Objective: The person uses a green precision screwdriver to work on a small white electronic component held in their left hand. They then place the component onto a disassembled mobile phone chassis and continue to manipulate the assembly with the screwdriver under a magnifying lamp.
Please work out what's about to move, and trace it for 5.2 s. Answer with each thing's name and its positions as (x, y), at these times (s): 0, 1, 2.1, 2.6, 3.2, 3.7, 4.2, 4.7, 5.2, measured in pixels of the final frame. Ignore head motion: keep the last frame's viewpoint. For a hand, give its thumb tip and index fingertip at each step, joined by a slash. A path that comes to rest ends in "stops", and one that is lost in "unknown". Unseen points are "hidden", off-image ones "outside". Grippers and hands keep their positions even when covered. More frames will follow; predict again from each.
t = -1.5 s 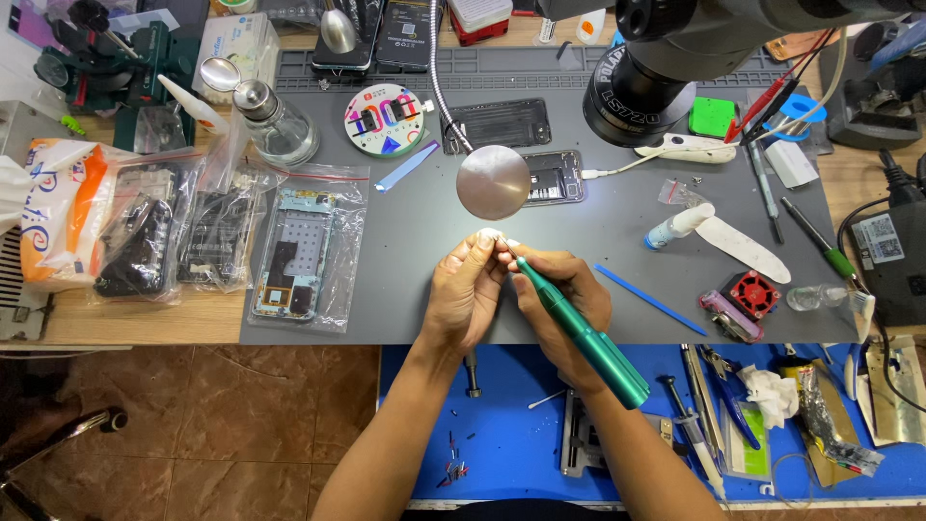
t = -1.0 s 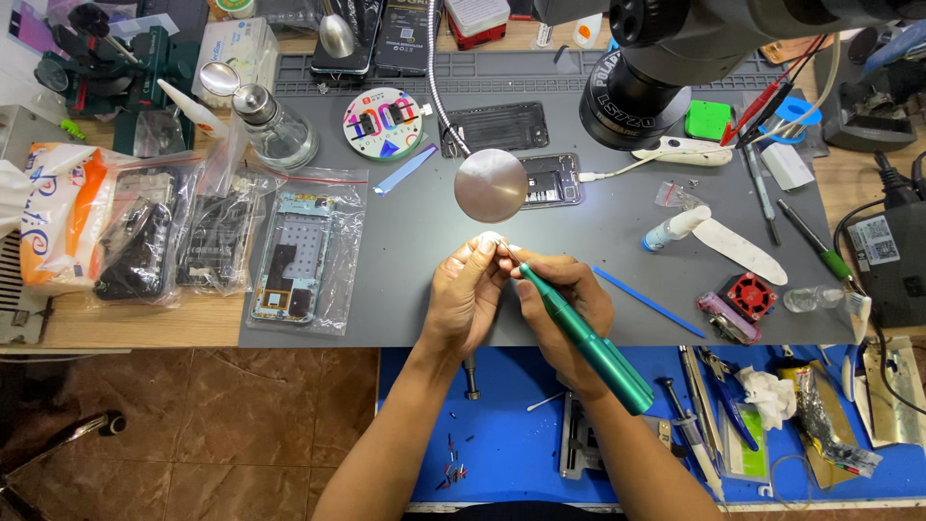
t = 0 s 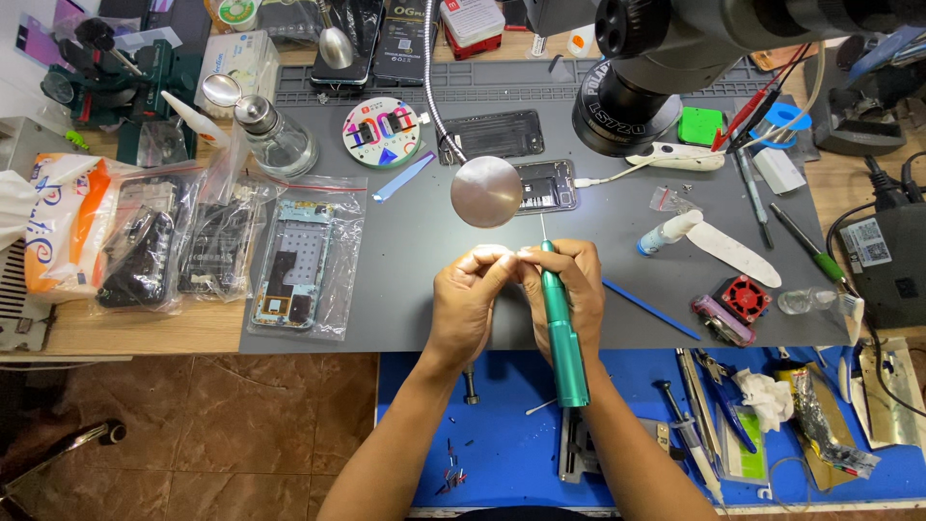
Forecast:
green pen-shaped precision tool: (563, 326) (565, 329) (572, 352) (571, 345) (562, 332) (560, 335) (575, 357) (573, 351) (571, 350)
tiny phone component: (515, 256) (514, 257) (493, 256) (501, 254) (516, 259) (518, 262) (502, 253) stops
left hand: (517, 255)/(520, 256) (509, 253)/(515, 253) (486, 250)/(483, 248) (496, 255)/(493, 246) (508, 255)/(514, 257) (513, 261)/(518, 254) (495, 249)/(509, 259) stops
right hand: (520, 260)/(523, 254) (522, 261)/(524, 257) (515, 293)/(531, 276) (521, 280)/(529, 263) (517, 266)/(522, 259) (516, 267)/(524, 264) (509, 300)/(533, 276) (502, 296)/(523, 287) (500, 295)/(519, 286)

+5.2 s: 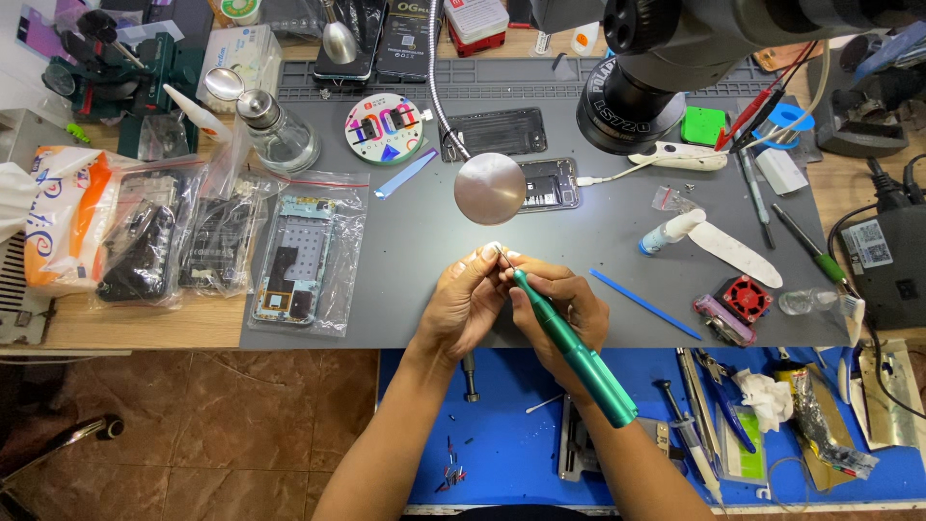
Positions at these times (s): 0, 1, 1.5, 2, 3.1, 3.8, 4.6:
green pen-shaped precision tool: (573, 347) (570, 347) (583, 337) (590, 331) (595, 336) (589, 343) (581, 344)
tiny phone component: (501, 250) (422, 262) (422, 262) (356, 329) (492, 231) (505, 236) (506, 241)
left hand: (494, 247)/(506, 261) (493, 244)/(506, 256) (514, 249)/(529, 243) (352, 332)/(350, 325) (484, 230)/(485, 228) (498, 239)/(508, 232) (501, 240)/(512, 238)
right hand: (502, 292)/(522, 283) (503, 289)/(522, 284) (531, 268)/(553, 270) (539, 264)/(555, 268) (541, 271)/(558, 270) (531, 283)/(549, 279) (517, 287)/(537, 277)

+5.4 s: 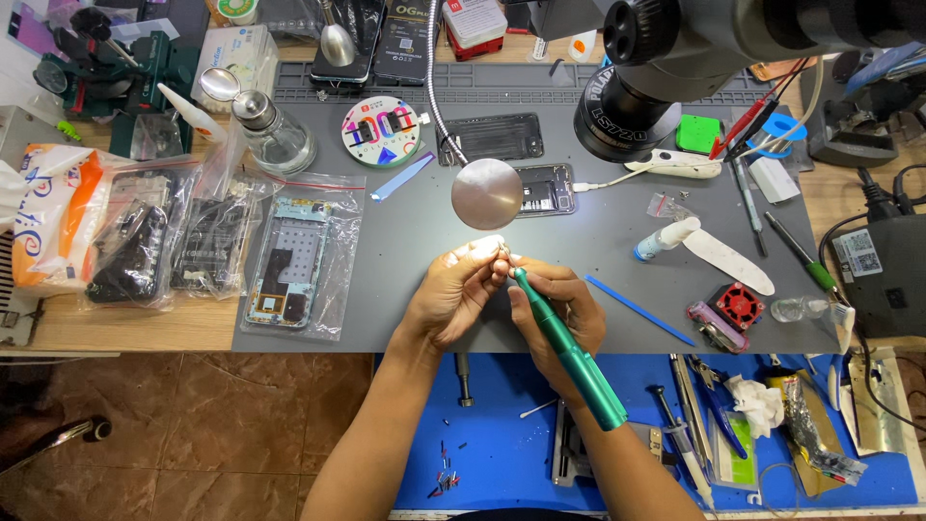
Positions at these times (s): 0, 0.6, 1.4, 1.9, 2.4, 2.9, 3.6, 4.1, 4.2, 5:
green pen-shaped precision tool: (569, 349) (566, 345) (563, 344) (564, 345) (573, 350) (575, 350) (574, 348) (566, 330) stops
tiny phone component: (501, 247) (500, 247) (499, 246) (497, 245) (497, 244) (495, 246) (501, 250) (517, 264) stops
left hand: (495, 245)/(502, 243) (495, 244)/(503, 243) (494, 243)/(501, 241) (491, 243)/(500, 242) (489, 243)/(499, 239) (490, 246)/(497, 240) (495, 247)/(503, 246) (512, 266)/(508, 274) (515, 263)/(516, 271) (515, 261)/(518, 265)
right hand: (506, 289)/(523, 280) (503, 288)/(520, 279) (502, 288)/(519, 279) (501, 290)/(518, 281) (513, 291)/(530, 285) (519, 290)/(540, 283) (520, 288)/(538, 276) (520, 267)/(518, 257) stops

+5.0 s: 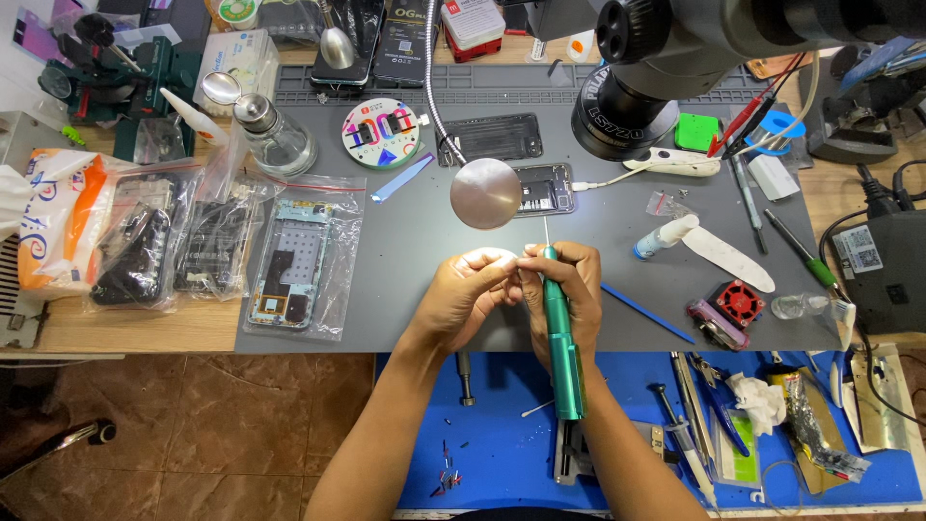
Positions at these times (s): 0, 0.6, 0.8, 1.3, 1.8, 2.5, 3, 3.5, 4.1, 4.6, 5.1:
green pen-shaped precision tool: (563, 333) (576, 358) (576, 359) (564, 354) (559, 354) (554, 351) (552, 352) (555, 350) (564, 350) (569, 358) (573, 361)
tiny phone component: (518, 260) (506, 253) (506, 253) (504, 251) (502, 251) (500, 250) (500, 251) (500, 251) (506, 251) (501, 251) (498, 253)
left hand: (514, 260)/(518, 265) (502, 247)/(508, 262) (503, 248)/(509, 262) (500, 246)/(504, 262) (499, 244)/(506, 257) (498, 240)/(505, 255) (497, 241)/(505, 257) (499, 242)/(505, 258) (501, 247)/(511, 253) (496, 249)/(503, 254) (491, 251)/(493, 254)
right hand: (521, 268)/(520, 262) (514, 299)/(539, 282) (515, 299)/(534, 291) (502, 295)/(521, 285) (496, 293)/(516, 282) (492, 293)/(512, 283) (490, 296)/(510, 283) (491, 293)/(511, 280) (507, 290)/(529, 278) (513, 299)/(536, 287) (517, 303)/(538, 289)

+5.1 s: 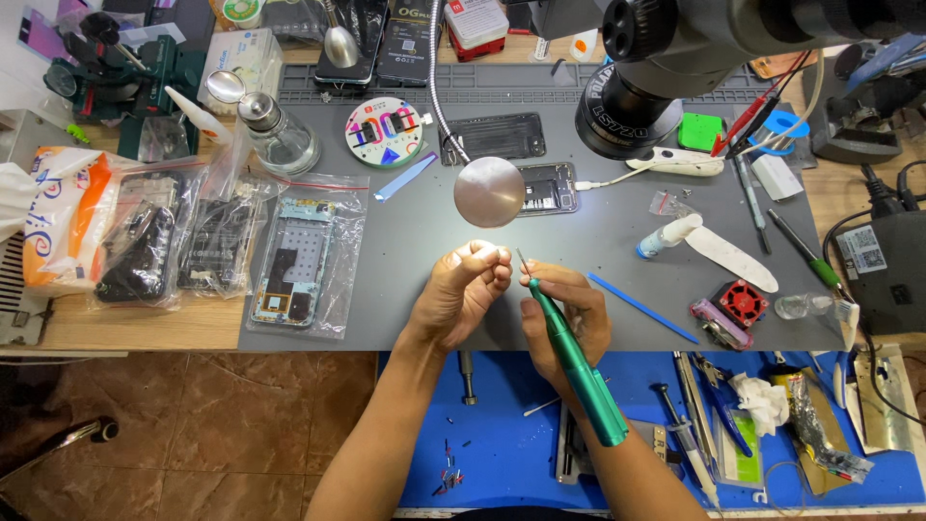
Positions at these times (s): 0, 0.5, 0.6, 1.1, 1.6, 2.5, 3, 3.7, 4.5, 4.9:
green pen-shaped precision tool: (576, 360) (575, 362) (575, 363) (573, 364) (575, 364) (578, 362) (559, 344) (559, 339) (551, 336) (582, 350)
tiny phone component: (501, 252) (504, 252) (504, 252) (505, 255) (505, 255) (505, 252) (514, 258) (520, 261) (514, 264) (498, 256)
left hand: (494, 250)/(495, 254) (497, 250)/(504, 245) (498, 250)/(505, 245) (500, 252)/(507, 248) (499, 253)/(505, 249) (498, 253)/(505, 242) (503, 256)/(513, 252) (517, 262)/(518, 256) (513, 263)/(517, 269) (494, 250)/(497, 257)
right hand: (520, 301)/(541, 288) (517, 303)/(538, 290) (513, 304)/(533, 293) (513, 305)/(530, 293) (513, 304)/(529, 291) (518, 304)/(536, 294) (528, 278)/(533, 269) (523, 271)/(528, 267) (518, 274)/(519, 265) (532, 289)/(535, 255)

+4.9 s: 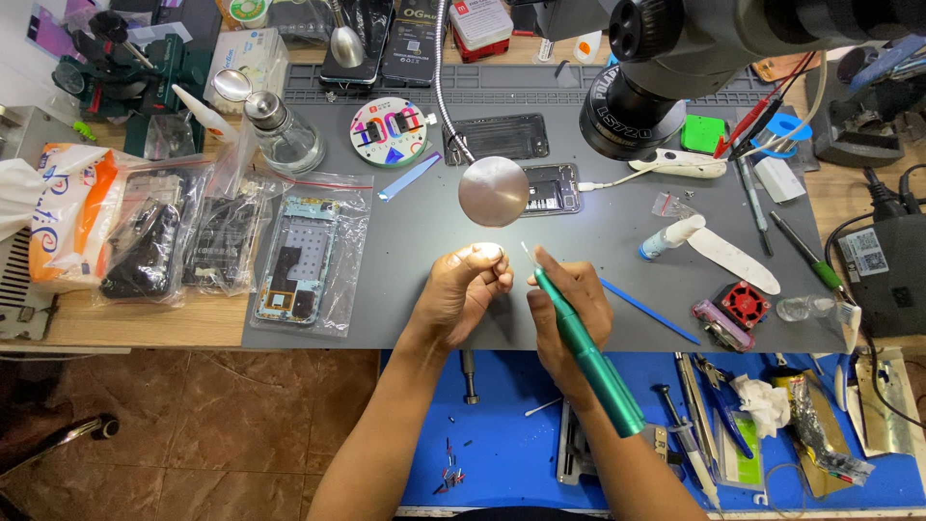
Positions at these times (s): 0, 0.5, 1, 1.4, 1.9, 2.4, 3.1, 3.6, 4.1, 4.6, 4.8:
green pen-shaped precision tool: (586, 349) (559, 351) stops
right hand: (537, 288)/(539, 254) (502, 292)/(529, 284) stops

